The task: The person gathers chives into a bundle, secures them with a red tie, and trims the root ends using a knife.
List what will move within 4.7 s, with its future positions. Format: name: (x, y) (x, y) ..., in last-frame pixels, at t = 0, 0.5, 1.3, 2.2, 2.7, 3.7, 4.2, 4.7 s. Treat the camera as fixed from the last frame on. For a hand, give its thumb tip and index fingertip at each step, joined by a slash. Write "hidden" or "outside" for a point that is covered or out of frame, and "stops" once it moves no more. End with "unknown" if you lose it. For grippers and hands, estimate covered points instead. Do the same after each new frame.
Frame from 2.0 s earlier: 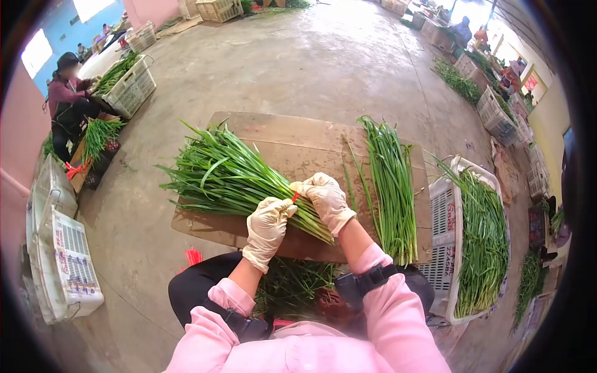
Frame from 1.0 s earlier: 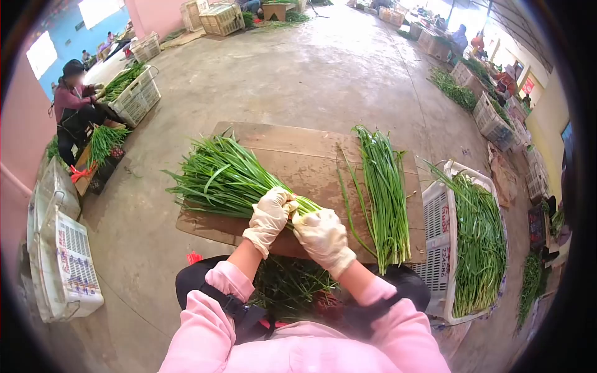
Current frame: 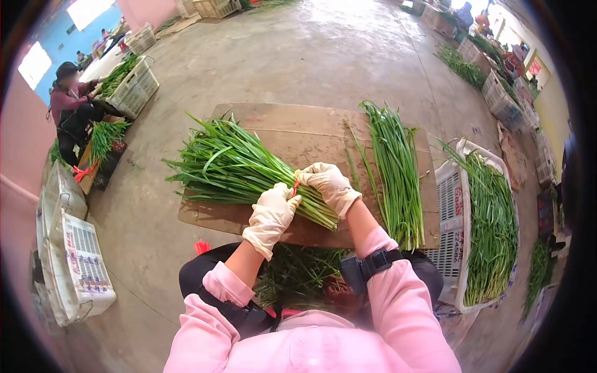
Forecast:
red tie: (296, 188) (295, 190) (293, 192) (290, 196) (292, 195) (290, 194) (292, 203) (292, 203)
left hand: (299, 197)/(288, 193) (292, 183)/(298, 176) (288, 197)/(283, 194) (286, 191)/(278, 188) (289, 192)/(286, 191) (289, 191)/(282, 190) (350, 267)/(342, 257) (382, 239)/(381, 254)
right hand: (297, 174)/(297, 175) (290, 202)/(294, 201) (296, 182)/(297, 178) (292, 183)/(294, 182) (298, 186)/(305, 185) (300, 172)/(301, 167) (338, 180)/(320, 164) (400, 204)/(384, 208)

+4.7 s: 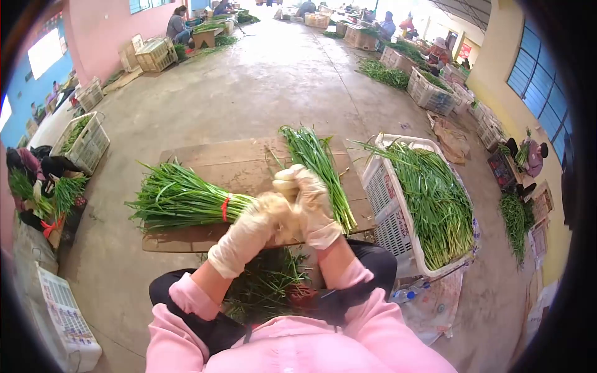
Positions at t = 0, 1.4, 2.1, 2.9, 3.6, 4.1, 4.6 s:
bundle of green chives: (191, 200) (191, 200) (191, 200) (191, 200) (191, 200) (205, 202) (197, 189)
left hand: (279, 203)/(286, 217) (263, 153)/(279, 156) (246, 163)/(253, 158) (238, 149)/(278, 145) (216, 151)/(244, 145) (241, 232)/(253, 183) (236, 190)/(237, 160)
right hand: (287, 177)/(278, 184) (267, 214)/(268, 209) (270, 206)/(274, 194) (263, 220)/(265, 200) (261, 214)/(257, 205) (299, 225)/(303, 197) (408, 235)/(406, 232)

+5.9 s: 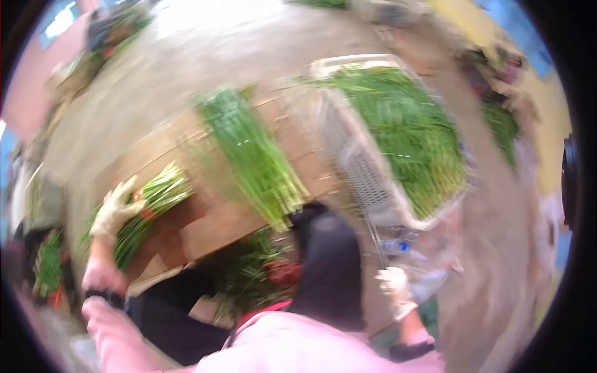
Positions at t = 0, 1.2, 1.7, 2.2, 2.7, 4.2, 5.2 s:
bundle of green chives: (135, 213) (132, 219) (142, 230) (139, 228) (149, 235) (147, 240) (147, 240)
red tie: (143, 205) hidden (155, 227) (154, 223) stops
cleaver with black handle: (376, 241) (232, 196) (247, 183) (250, 192) (249, 187) (210, 181) (206, 201)
left hand: (144, 205)/(134, 179) (177, 212)/(163, 168) (164, 216)/(153, 174) (185, 221)/(174, 179) (154, 192)/(153, 164) (73, 276)/(71, 261) (89, 247)/(91, 230)
right hand: (385, 272)/(384, 269) (239, 216)/(245, 215) (247, 208)/(248, 203) (246, 210)/(248, 202) (247, 209)/(248, 201) (210, 212)/(211, 229) (197, 230)/(204, 223)

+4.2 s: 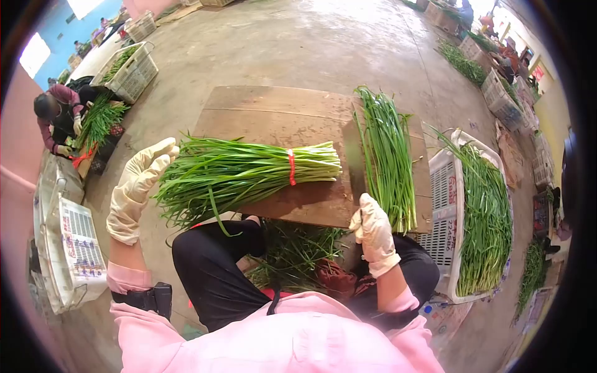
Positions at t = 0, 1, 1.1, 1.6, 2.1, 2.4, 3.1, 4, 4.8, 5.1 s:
bundle of green chives: (244, 172) (244, 172) (244, 172) (244, 172) (244, 172) (245, 168) (246, 165) (275, 162) (263, 159) (259, 160)
red tie: (292, 167) (292, 167) (292, 167) (292, 167) (292, 167) (293, 179) hidden (298, 162) hidden hidden
cleaver with black handle: (355, 168) (338, 178) (338, 179) (336, 171) (336, 176) (329, 167) (332, 167) (336, 164) (332, 169) (335, 176)
left hand: (165, 159)/(170, 143) (232, 148)/(236, 132) (237, 134)/(243, 121) (109, 71)/(132, 61) (269, 148)/(270, 107) (326, 166)/(320, 132) (327, 165)/(320, 153) (303, 133)/(303, 114) (318, 183)/(314, 153) (319, 181)/(315, 153)
right hand: (367, 197)/(356, 210) (339, 202)/(337, 198) (338, 202)/(336, 198) (342, 202)/(335, 201) (339, 206)/(337, 199) (339, 205)/(342, 196) (341, 205)/(346, 194) (345, 200)/(339, 199) (340, 202)/(341, 199) (340, 199)/(340, 197)

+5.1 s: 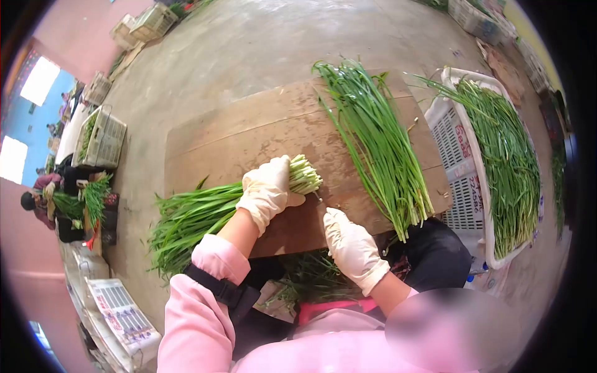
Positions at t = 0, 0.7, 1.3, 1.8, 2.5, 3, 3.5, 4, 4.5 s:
bundle of green chives: (224, 207) (221, 212) (220, 211) (228, 207) (225, 208) (209, 236) (159, 345) (149, 347) (150, 351)
red tie: hidden hidden hidden hidden hidden hidden (185, 313) (203, 336) (221, 355)
cleaver with black handle: (315, 192) (307, 178) (297, 158) (309, 177) (317, 171) (322, 163) stops
left hand: (300, 202)/(285, 170) (297, 201)/(284, 170) (297, 200)/(282, 172) (301, 203)/(282, 168) (301, 203)/(284, 163) (277, 231)/(257, 171) (196, 324)/(250, 307) (141, 349)/(146, 321) (154, 372)/(158, 327)
right hand: (327, 222)/(329, 213) (329, 215)/(329, 218) (315, 188)/(319, 204) (323, 198)/(328, 214) (337, 190)/(334, 209) (291, 239)/(309, 167) (201, 319)/(175, 270) outside/(188, 338) outside/(200, 320)

